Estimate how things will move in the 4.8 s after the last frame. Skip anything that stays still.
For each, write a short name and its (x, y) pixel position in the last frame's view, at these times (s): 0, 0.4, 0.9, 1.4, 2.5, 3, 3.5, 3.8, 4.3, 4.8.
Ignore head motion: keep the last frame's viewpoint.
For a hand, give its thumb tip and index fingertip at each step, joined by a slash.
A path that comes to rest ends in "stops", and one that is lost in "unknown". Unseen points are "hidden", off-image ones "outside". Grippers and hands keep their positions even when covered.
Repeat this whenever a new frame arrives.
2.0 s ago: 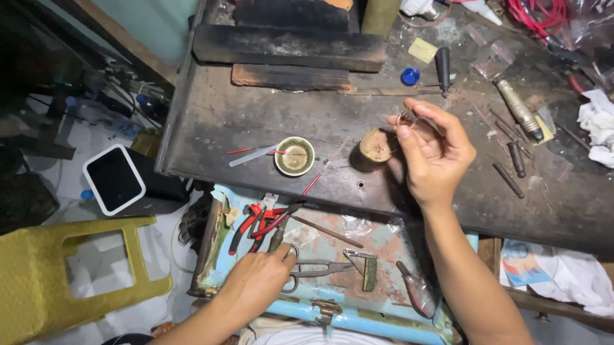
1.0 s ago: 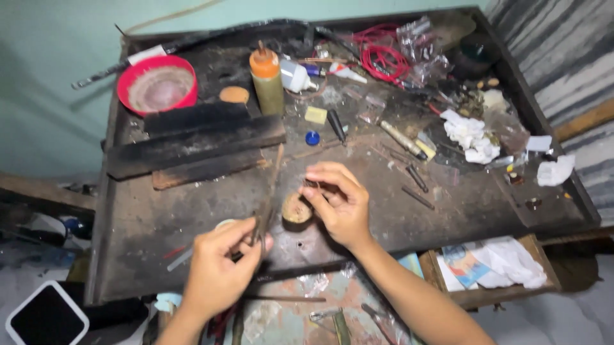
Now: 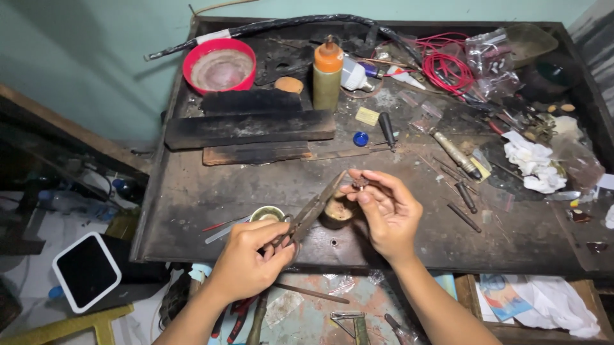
dark metal shears: (307, 215) (314, 220) (317, 220) (321, 222) stops
left hand: (292, 244)/(291, 246) (293, 250)/(283, 254) (293, 251)/(280, 256) (298, 253)/(286, 259) (303, 253)/(299, 258) (300, 254)/(295, 258) (305, 255)/(302, 258) (304, 255)/(296, 262) (304, 253)/(311, 252) (308, 256)/(311, 253)

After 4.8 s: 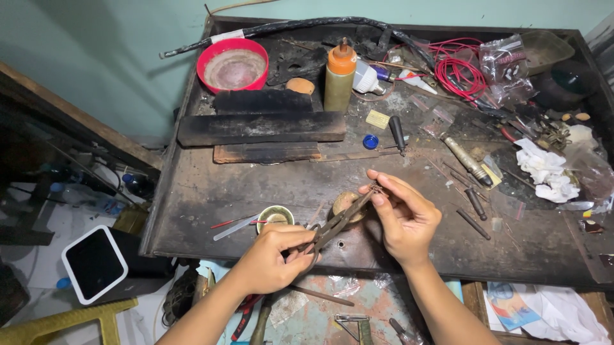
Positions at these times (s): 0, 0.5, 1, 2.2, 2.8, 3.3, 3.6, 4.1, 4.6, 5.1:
left hand: (317, 255)/(320, 253) (313, 253)/(297, 259) (314, 251)/(304, 259) (315, 253)/(312, 256) (313, 252)/(309, 257) (313, 253)/(309, 257) (312, 252)/(305, 258) (318, 253)/(297, 259) (319, 254)/(319, 255) (319, 253)/(307, 260)

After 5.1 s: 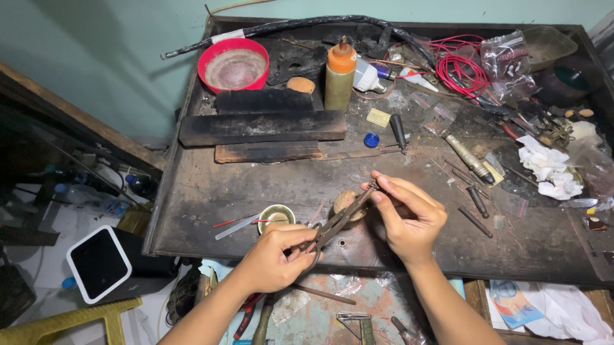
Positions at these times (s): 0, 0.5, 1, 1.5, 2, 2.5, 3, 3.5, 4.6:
left hand: (320, 252)/(308, 258) (321, 252)/(308, 259) (325, 255)/(308, 260) (323, 254)/(305, 259) (316, 252)/(312, 257) (316, 251)/(315, 256) (318, 253)/(301, 258) (313, 253)/(299, 258) (314, 252)/(296, 258)
right hand: (375, 191)/(378, 184) (376, 191)/(379, 185) (378, 191)/(381, 183) (376, 189)/(379, 184) (375, 189)/(378, 184) (375, 189)/(378, 183) (384, 191)/(391, 184) (381, 193)/(388, 184) (376, 193)/(380, 186)

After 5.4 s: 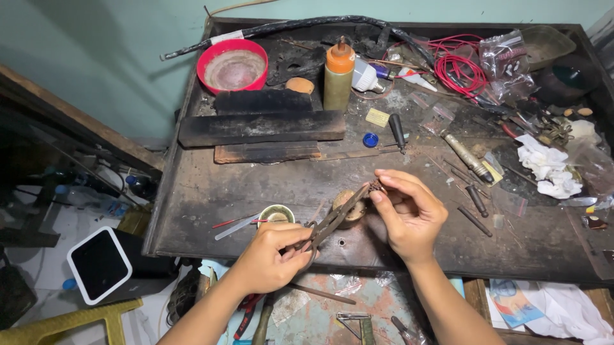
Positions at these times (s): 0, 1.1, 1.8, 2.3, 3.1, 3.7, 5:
left hand: (311, 251)/(310, 256) (312, 250)/(292, 259) (312, 251)/(300, 253) stops

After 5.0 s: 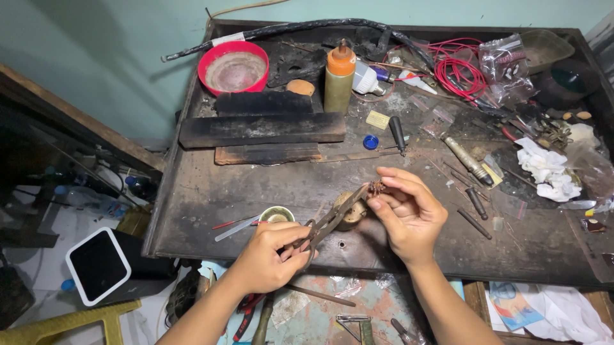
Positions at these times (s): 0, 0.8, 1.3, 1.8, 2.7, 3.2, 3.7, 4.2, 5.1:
dark metal shears: (327, 221) (326, 221) (326, 220) (328, 222) (331, 223) (331, 223) (329, 223) (332, 224) (337, 234)
left hand: (309, 250)/(302, 254) (308, 250)/(314, 249) (308, 249)/(307, 250) (310, 252)/(316, 246) (313, 253)/(307, 249) (312, 252)/(294, 257) (311, 252)/(307, 257) stops
right hand: (374, 198)/(385, 184) (374, 196)/(402, 182) (375, 197)/(403, 183) (376, 198)/(389, 186) (375, 197)/(380, 182) (374, 196)/(378, 184) (382, 193)/(387, 179) (389, 192)/(389, 177) (400, 191)/(387, 173)

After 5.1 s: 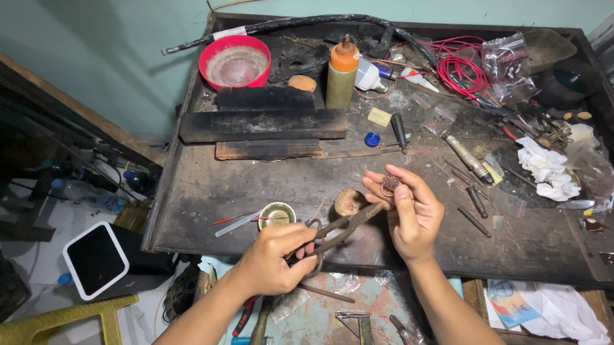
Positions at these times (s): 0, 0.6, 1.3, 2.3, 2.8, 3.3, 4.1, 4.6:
dark metal shears: (338, 231) (319, 214) (296, 194) (323, 211) (324, 209) (323, 211) stops
small ornate copper ring: (390, 185) (384, 183) (373, 169) (375, 188) (379, 189) (381, 191) (387, 189) (386, 195)
left hand: (315, 256)/(311, 252) (302, 240)/(298, 240) (284, 208)/(282, 212) (302, 238)/(298, 232) (301, 238)/(299, 234) (302, 240)/(298, 235) (305, 242)/(299, 242) (305, 241)/(304, 235)
right hand: (402, 188)/(388, 170) (391, 189)/(386, 174) (379, 175)/(380, 156) (378, 196)/(379, 178) (382, 200)/(386, 177) (380, 200)/(388, 178) (389, 197)/(395, 178) (386, 205)/(394, 186)

